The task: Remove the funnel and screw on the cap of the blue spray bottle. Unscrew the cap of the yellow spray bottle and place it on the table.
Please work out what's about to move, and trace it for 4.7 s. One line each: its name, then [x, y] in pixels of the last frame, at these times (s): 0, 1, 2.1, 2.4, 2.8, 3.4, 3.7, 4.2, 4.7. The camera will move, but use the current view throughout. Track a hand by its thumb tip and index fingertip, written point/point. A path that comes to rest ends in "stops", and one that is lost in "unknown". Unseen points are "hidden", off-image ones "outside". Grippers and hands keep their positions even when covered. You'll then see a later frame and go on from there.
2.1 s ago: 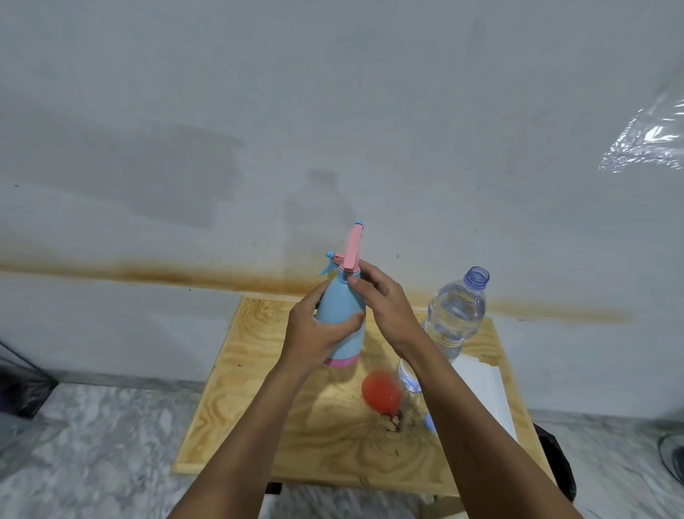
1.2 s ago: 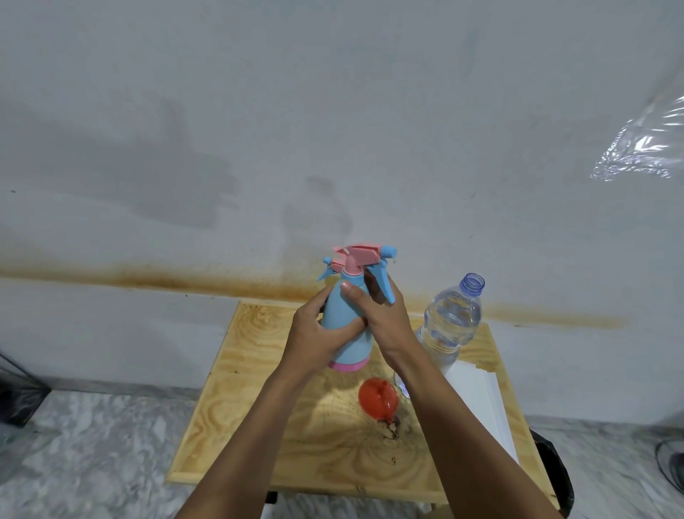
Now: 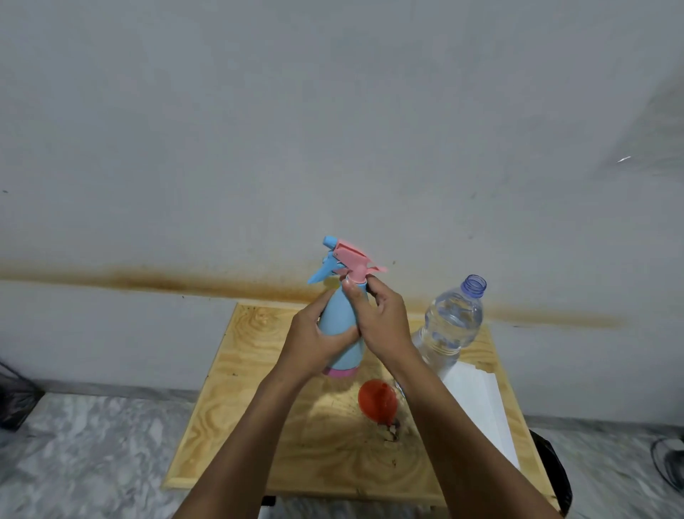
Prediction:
blue spray bottle: [341, 327] [380, 381] [374, 455] [377, 459] [378, 462] [374, 463] [350, 413] [289, 341] [288, 318]
pink and blue spray head: [351, 260] [393, 298] [348, 369] [351, 371] [356, 373] [352, 371] [350, 339] [290, 283] [287, 278]
left hand: [364, 322]/[352, 286] [388, 390]/[376, 355] [311, 412]/[290, 381] [313, 415]/[291, 384] [309, 414]/[287, 381] [309, 415]/[287, 383] [334, 445]/[340, 404] [312, 357]/[295, 329] [308, 336]/[283, 317]
right hand: [346, 280]/[340, 281] [364, 316]/[352, 306] [348, 382]/[339, 383] [351, 377]/[353, 395] [360, 380]/[361, 389] [351, 380]/[351, 404] [350, 359]/[344, 339] [290, 305]/[301, 299] [294, 312]/[299, 295]

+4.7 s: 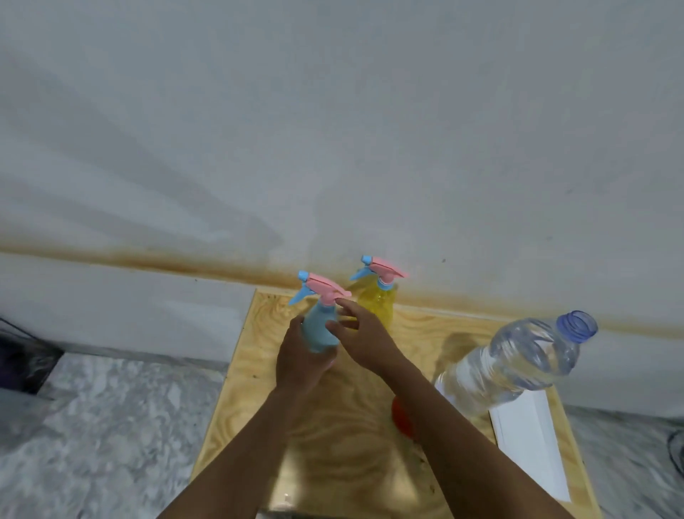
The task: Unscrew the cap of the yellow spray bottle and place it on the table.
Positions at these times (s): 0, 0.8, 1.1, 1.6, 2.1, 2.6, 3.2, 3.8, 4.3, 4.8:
blue spray bottle: [320, 327] [322, 305] stops
pink and blue spray head: [323, 287] [321, 272] stops
yellow spray bottle: [377, 304] [377, 304] [377, 304] [377, 306] [378, 334] [372, 366] [368, 358] [371, 346] [368, 352] [363, 372]
pink and blue spray head: [383, 269] [383, 269] [383, 269] [391, 263] [400, 268] [387, 274] [403, 265] [390, 269] [395, 287] [439, 284]
left hand: [341, 345]/[310, 319] [344, 326]/[300, 299] [375, 344]/[346, 319] [399, 320]/[364, 292] [394, 361]/[377, 318] [383, 381]/[378, 344] [393, 377]/[374, 321] [397, 375]/[359, 310] [398, 379]/[362, 317] [380, 404]/[360, 358]
right hand: [327, 322]/[332, 298] [378, 307]/[384, 301] [379, 292]/[396, 280] [385, 281]/[389, 275] [383, 289]/[388, 295] [372, 299]/[388, 288] [377, 296]/[381, 286] [381, 299]/[402, 279] [379, 306]/[388, 287] [410, 299]/[412, 313]

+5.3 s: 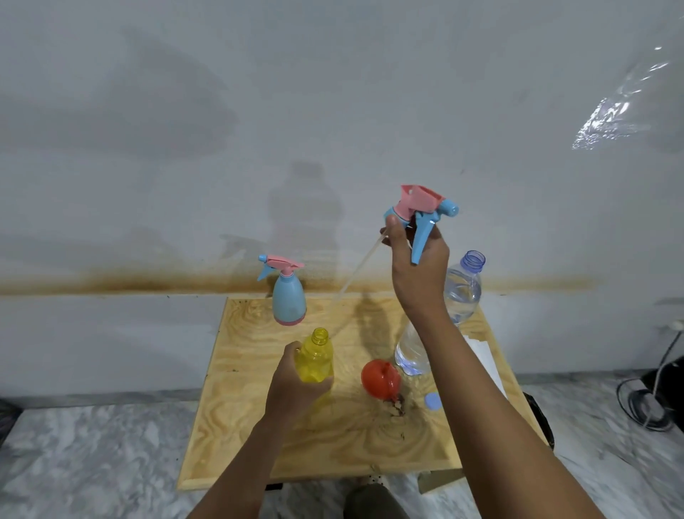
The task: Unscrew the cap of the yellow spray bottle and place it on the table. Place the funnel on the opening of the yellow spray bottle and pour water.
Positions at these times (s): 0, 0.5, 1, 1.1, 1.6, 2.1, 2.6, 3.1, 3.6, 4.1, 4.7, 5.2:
yellow spray bottle: [315, 358] [318, 363] [318, 367] [317, 368] [318, 365] [320, 361] [325, 356] [328, 359] stops
pink and blue spray head: [419, 203] [357, 304] [341, 337] [340, 338] [340, 339] [347, 340] stops
red funnel: [381, 379] [381, 379] [381, 379] [381, 379] [381, 379] [381, 379] [381, 379] [381, 379] [381, 379] [381, 379] [394, 378] [390, 342]
left hand: [333, 380]/[306, 345] [340, 380]/[303, 349] [337, 377]/[311, 351] [337, 377]/[311, 351] [338, 376]/[311, 352] [339, 374]/[309, 350] [341, 369]/[332, 358] [343, 370]/[315, 352] [344, 370]/[315, 352] [369, 355]/[335, 331] [391, 364]/[384, 362] [374, 331]/[379, 337]
right hand: [392, 218]/[393, 221] [351, 319]/[363, 316] [338, 342]/[351, 349] [336, 344]/[351, 348] [348, 351]/[350, 347] [392, 348]/[395, 336] [440, 315]/[469, 298] [429, 319]/[446, 290] [426, 318]/[449, 284] [422, 338]/[458, 312] [426, 360]/[443, 350] [404, 352]/[397, 341]

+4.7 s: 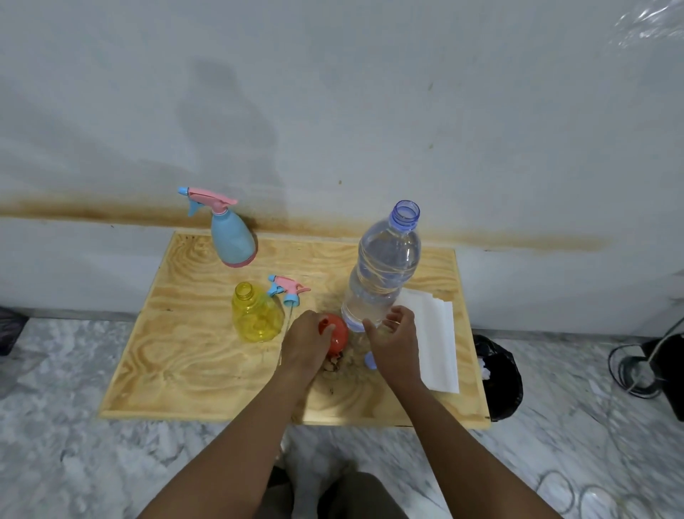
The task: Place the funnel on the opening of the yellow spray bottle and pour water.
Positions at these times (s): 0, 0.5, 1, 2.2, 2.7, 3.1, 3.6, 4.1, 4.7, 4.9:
yellow spray bottle: [255, 315] [255, 315] [255, 315] [255, 315] [246, 317] [253, 318] [256, 318] [253, 319] [243, 320] [242, 321]
red funnel: [333, 334] [315, 300] [261, 270] [238, 279] stops
large clear water bottle: [379, 269] [379, 269] [379, 269] [379, 269] [379, 269] [379, 271] [380, 272] [363, 279] [321, 331] [319, 344]
left hand: [328, 320]/[324, 317] [293, 287]/[304, 293] [214, 254]/[229, 266] [197, 273]/[217, 270] [265, 311]/[237, 291] [269, 305]/[251, 292] [263, 298]/[253, 291] [261, 299]/[254, 292] [257, 299]/[253, 297] [260, 302]/[251, 297]
right hand: [364, 320]/[389, 310] [327, 313]/[326, 299] [288, 273]/[287, 271] [313, 283]/[313, 282] [360, 290]/[404, 268] [361, 278]/[394, 250] [361, 268]/[398, 236] [352, 266]/[383, 224] [302, 296]/[316, 245] [292, 305]/[303, 255]

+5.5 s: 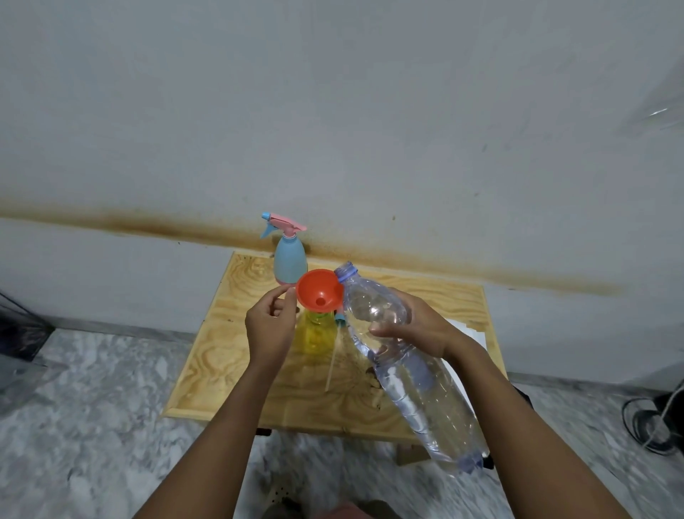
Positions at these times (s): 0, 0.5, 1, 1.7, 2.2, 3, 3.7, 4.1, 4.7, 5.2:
large clear water bottle: [406, 369] [411, 377] [413, 376] [417, 379] [416, 380] [415, 378] [398, 362] [401, 333] [422, 284] [432, 283]
left hand: [292, 291]/[297, 287] [294, 288]/[297, 288] [296, 287]/[299, 289] [295, 288]/[298, 289] [296, 289]/[298, 288] [296, 288]/[298, 287] [291, 289]/[296, 289] [325, 329]/[300, 298] [332, 316]/[323, 308] [331, 320]/[321, 307]
right hand: [370, 326]/[363, 289] [366, 331]/[363, 307] [368, 325]/[363, 307] [371, 324]/[365, 304] [370, 325]/[367, 305] [368, 325]/[364, 310] [363, 326]/[362, 289] [386, 311]/[401, 268] [410, 267]/[446, 244] [418, 271]/[459, 249]

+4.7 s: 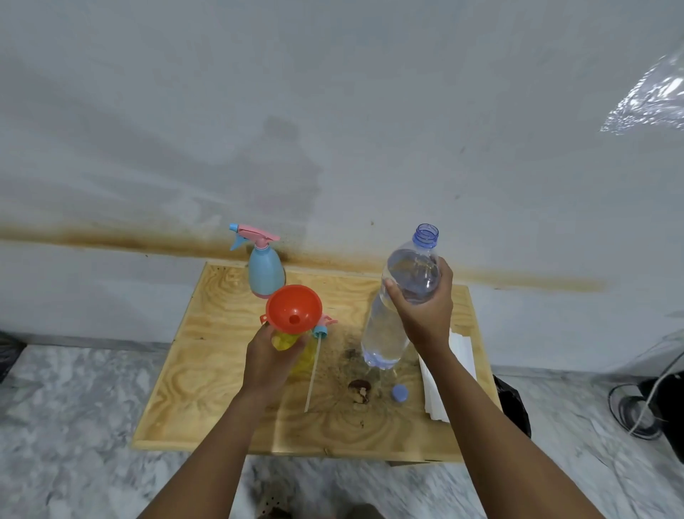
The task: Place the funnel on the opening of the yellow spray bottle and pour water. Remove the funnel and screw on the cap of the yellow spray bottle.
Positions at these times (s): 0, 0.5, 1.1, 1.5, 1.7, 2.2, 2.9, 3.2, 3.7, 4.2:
yellow spray bottle: [293, 347] [294, 346] [292, 349] [288, 351] [285, 348] [287, 339] [291, 340] [292, 339] [290, 339] [287, 333]
red funnel: [294, 309] [294, 309] [294, 309] [294, 312] [305, 309] [348, 321] [353, 343] [350, 356] [345, 357] [338, 358]
large clear water bottle: [400, 300] [412, 296] stops
left hand: [308, 334]/[298, 324] [307, 337]/[296, 324] [309, 335]/[296, 320] [308, 338]/[287, 319] [308, 338]/[287, 319] [309, 341]/[289, 323] [307, 343]/[291, 323] [308, 341]/[290, 323] [310, 350]/[292, 321] [308, 355]/[297, 319]
right hand: [387, 281]/[425, 254] [396, 283]/[439, 258] [366, 332]/[397, 332] [312, 309]/[314, 327] [327, 315]/[330, 336] [367, 319]/[366, 315] [367, 372]/[369, 370] [369, 378]/[367, 373] [325, 323]/[328, 317] [311, 329]/[321, 336]

